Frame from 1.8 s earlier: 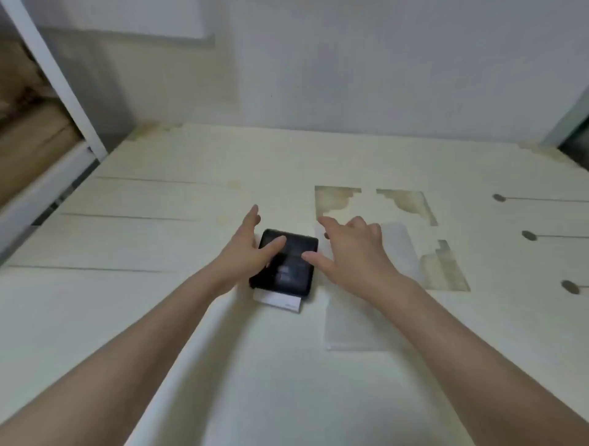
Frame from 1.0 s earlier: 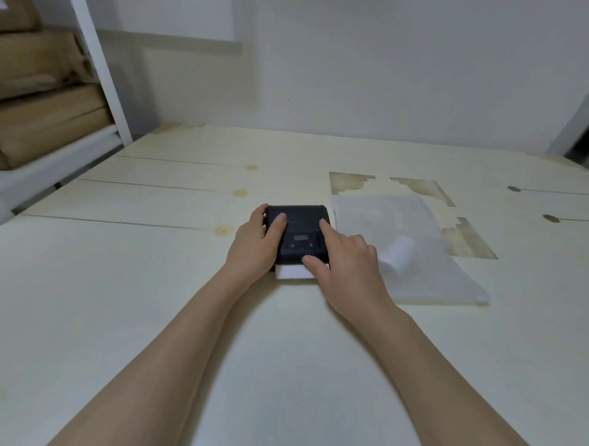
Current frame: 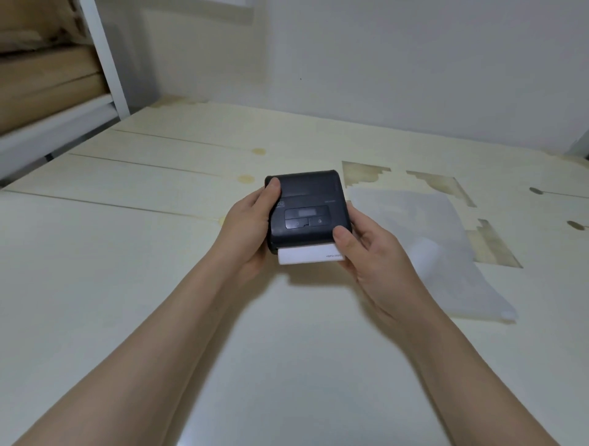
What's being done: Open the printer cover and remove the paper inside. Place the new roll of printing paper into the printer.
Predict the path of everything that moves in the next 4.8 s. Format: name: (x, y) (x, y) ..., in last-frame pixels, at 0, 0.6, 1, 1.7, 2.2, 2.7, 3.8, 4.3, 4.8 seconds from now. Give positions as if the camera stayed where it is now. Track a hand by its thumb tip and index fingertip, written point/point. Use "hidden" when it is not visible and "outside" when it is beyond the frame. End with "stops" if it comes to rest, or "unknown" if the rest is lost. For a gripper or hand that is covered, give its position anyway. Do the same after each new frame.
black portable printer: (308, 211) (311, 204) (301, 230) (300, 225) (296, 209) (295, 207) (296, 214) stops
small white paper sheet: (309, 255) (318, 252) (304, 274) (307, 266) (298, 244) (297, 244) outside outside outside
translucent white wrapping bag: (428, 252) (428, 252) (428, 252) (428, 252) (428, 252) (428, 252) (418, 233) (422, 240) (438, 245)
left hand: (280, 182)/(296, 192) (280, 174)/(277, 179) (278, 193)/(248, 186) (292, 255)/(282, 178) (273, 131)/(276, 180) (268, 117)/(257, 161) (436, 276)/(449, 266) (457, 274)/(460, 275) (541, 290)/(530, 285)
right hand: (333, 229)/(329, 203) (346, 227)/(340, 199) (331, 245)/(324, 227) (317, 279)/(343, 254) (321, 274)/(316, 257) (320, 268)/(311, 259) (524, 330)/(507, 302) (492, 304)/(488, 292) (525, 296)/(524, 298)

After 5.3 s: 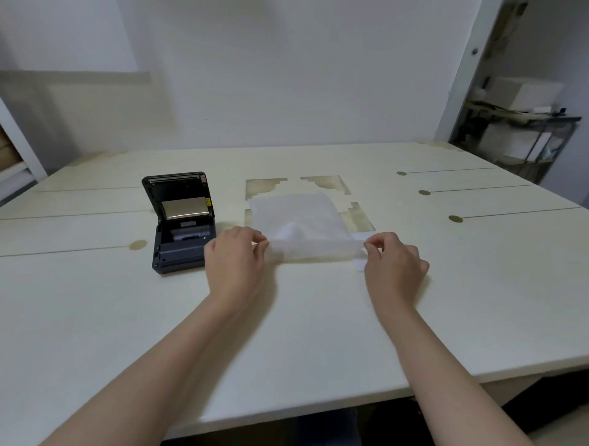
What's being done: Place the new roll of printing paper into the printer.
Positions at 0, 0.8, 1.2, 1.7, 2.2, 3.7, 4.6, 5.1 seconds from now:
translucent white wrapping bag: (302, 230) (298, 230) (311, 231) (312, 227) (272, 226) stops
white printing paper roll: (290, 234) (299, 244) (303, 249) (304, 255) (297, 255) (296, 227) (266, 215) (268, 215)
small white seal sticker: hidden hidden hidden hidden hidden hidden (312, 222) (309, 243)
left hand: (260, 238)/(261, 239) (291, 223)/(284, 231) (294, 233)/(293, 233) (309, 282)/(314, 239) (305, 276)/(301, 236) (285, 231)/(287, 218) (257, 213)/(256, 206) (260, 214)/(260, 207)
right hand: (374, 243)/(371, 245) (310, 224)/(323, 212) (320, 225)/(331, 243) (325, 223)/(333, 225) (297, 262)/(283, 241) (309, 232)/(304, 204) (325, 216)/(321, 219) (318, 226)/(325, 227)

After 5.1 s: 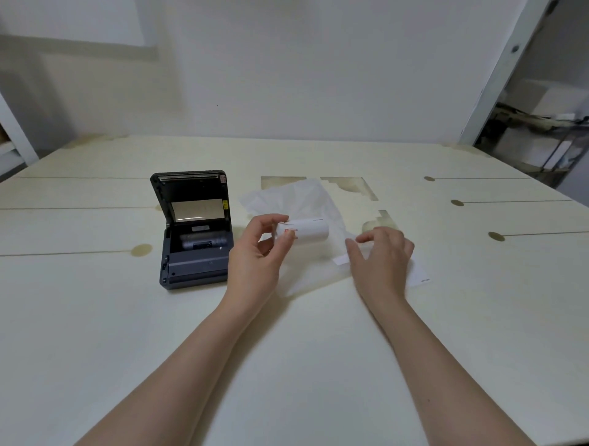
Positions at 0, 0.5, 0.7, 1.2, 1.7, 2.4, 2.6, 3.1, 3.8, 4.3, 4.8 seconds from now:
white printing paper roll: (302, 230) (291, 229) (267, 228) (238, 222) (188, 214) (191, 228) (193, 232) (192, 240) (209, 237) (208, 242) (205, 246)
left hand: (291, 227)/(292, 218) (272, 231)/(274, 215) (252, 236)/(249, 219) (241, 241)/(238, 200) (204, 230)/(170, 176) (190, 231)/(182, 213) (192, 236)/(182, 217) (202, 271)/(188, 226) (203, 273)/(198, 229) (204, 272)/(197, 248) (212, 288)/(194, 231)
right hand: (350, 240)/(357, 241) (307, 234)/(316, 201) (297, 217)/(300, 200) (245, 224)/(261, 194) (213, 222)/(195, 199) (221, 225)/(206, 219) (216, 231)/(205, 225) (218, 240)/(210, 239) (227, 245)/(217, 244) (230, 254)/(220, 244) (230, 265)/(223, 269)

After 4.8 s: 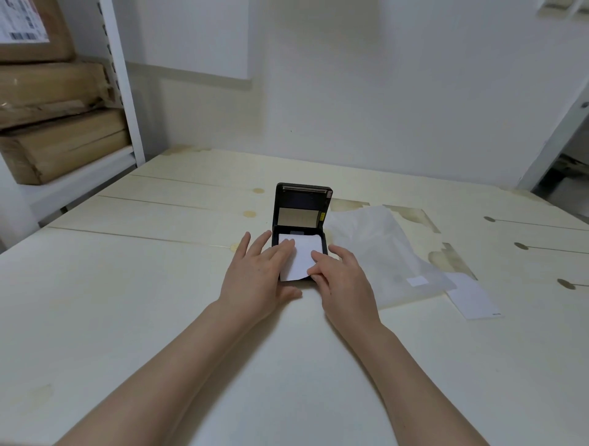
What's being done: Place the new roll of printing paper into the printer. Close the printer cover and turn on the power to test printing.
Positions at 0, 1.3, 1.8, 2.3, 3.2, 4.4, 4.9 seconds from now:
black portable printer: (300, 234) (291, 231) (293, 236) (296, 240) (294, 249) (312, 234) (307, 219)
white printing paper roll: (301, 251) (300, 256) (300, 256) (303, 269) (301, 276) (293, 266) (275, 208)
left hand: (305, 289)/(291, 238) (308, 280)/(295, 244) (296, 263)/(273, 225) (298, 272)/(290, 226) (297, 267)/(288, 241) (290, 241)/(256, 225) (285, 218)/(287, 213)
right hand: (320, 271)/(313, 273) (323, 199)/(337, 176) (326, 215)/(318, 209) (322, 248)/(315, 235) (317, 261)/(313, 252) (328, 216)/(331, 214) (342, 207)/(331, 206)

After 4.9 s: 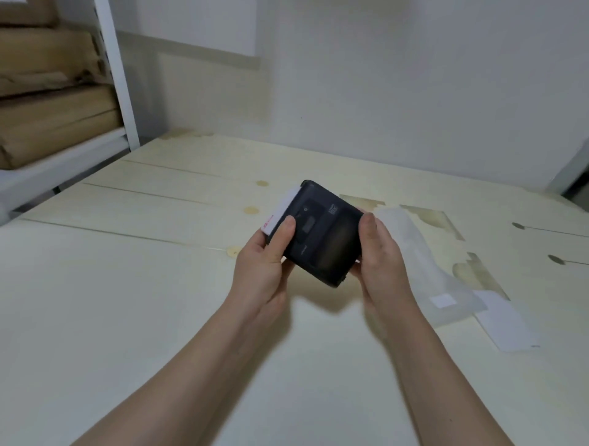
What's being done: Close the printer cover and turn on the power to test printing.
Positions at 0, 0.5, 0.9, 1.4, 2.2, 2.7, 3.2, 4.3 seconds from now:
black portable printer: (320, 233) (313, 251) (320, 252) (300, 243) (320, 231) (328, 236) (323, 237) (315, 231)
white printing paper roll: (281, 211) (300, 207) (300, 205) (306, 231) (315, 268) (329, 280) (324, 281) (316, 274)
left hand: (292, 223)/(295, 215) (276, 205)/(293, 213) (280, 213)/(291, 212) (252, 214)/(262, 221) (294, 231)/(278, 215) (320, 256)/(298, 213) (314, 256)/(284, 212) (308, 251)/(284, 213)
right hand: (362, 214)/(347, 209) (344, 229)/(323, 232) (369, 226)/(345, 252) (338, 218)/(324, 230) (360, 223)/(341, 222) (363, 226)/(353, 218) (360, 227)/(348, 223) (350, 232)/(340, 216)

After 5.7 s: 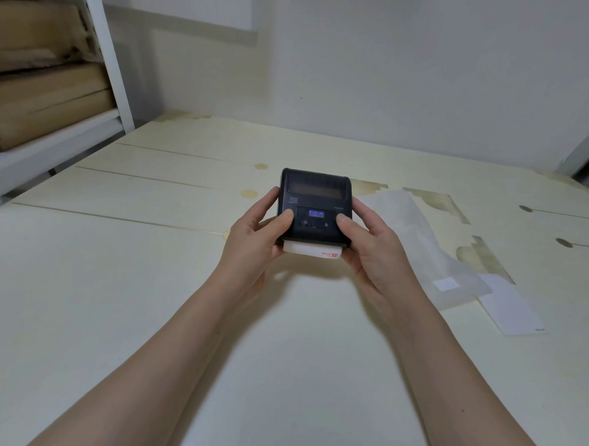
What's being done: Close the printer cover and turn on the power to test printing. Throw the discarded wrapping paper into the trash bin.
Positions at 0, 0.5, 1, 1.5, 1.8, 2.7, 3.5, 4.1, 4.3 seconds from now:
black portable printer: (315, 208) (319, 208) (319, 208) (318, 207) (312, 201) (290, 217) (297, 220) stops
small white paper sheet: (510, 305) (510, 305) (510, 305) (510, 305) (510, 305) (510, 305) (510, 305) (502, 268) (447, 253)
translucent white wrapping bag: (421, 249) (421, 249) (421, 249) (421, 249) (421, 249) (421, 249) (421, 249) (427, 254) (441, 261)
white printing paper roll: (313, 250) (317, 252) (317, 252) (316, 250) (311, 250) (295, 272) stops
left hand: (291, 216)/(282, 190) (291, 218)/(287, 188) (291, 217)/(287, 187) (290, 213)/(284, 186) (281, 206)/(274, 184) (261, 215)/(269, 204) (414, 263)/(406, 223) (436, 307)/(427, 286) (461, 304)/(446, 279)
right hand: (338, 219)/(339, 196) (333, 231)/(345, 196) (332, 231)/(345, 196) (332, 227)/(344, 195) (352, 199)/(334, 197) (338, 213)/(339, 211) (509, 268)/(506, 255) (566, 283)/(583, 268) (526, 269)/(542, 250)

